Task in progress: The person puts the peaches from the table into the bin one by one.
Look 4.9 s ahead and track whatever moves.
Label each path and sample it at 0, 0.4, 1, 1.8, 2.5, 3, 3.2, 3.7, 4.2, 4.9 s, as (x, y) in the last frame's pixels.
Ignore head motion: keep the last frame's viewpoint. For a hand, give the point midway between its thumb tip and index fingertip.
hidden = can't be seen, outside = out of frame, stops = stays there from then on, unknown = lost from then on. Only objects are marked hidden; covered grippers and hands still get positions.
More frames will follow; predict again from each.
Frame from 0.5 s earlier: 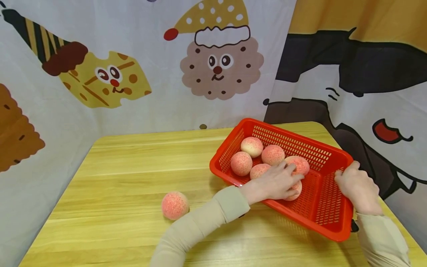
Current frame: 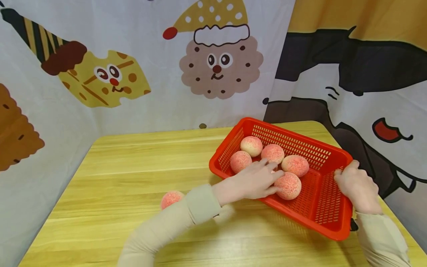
pink and cream peach: (173, 200) (173, 200) (177, 204) (181, 207) (214, 192) (251, 181) (270, 177) (311, 180) (323, 187) (321, 186)
left hand: (283, 183) (242, 183) (201, 196) (185, 211) (218, 196) (257, 183) (275, 181) (318, 183) (332, 190) (330, 190)

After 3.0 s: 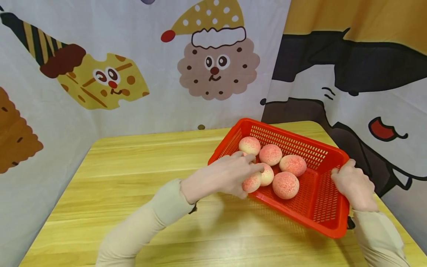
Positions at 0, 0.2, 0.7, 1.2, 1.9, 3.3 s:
pink and cream peach: (250, 180) (268, 177) (308, 178) (320, 186) (318, 185) (314, 182)
left hand: (256, 183) (273, 180) (315, 182) (329, 189) (327, 189) (297, 174)
right hand: (348, 174) (348, 173) (348, 173) (348, 172) (348, 172) (353, 163)

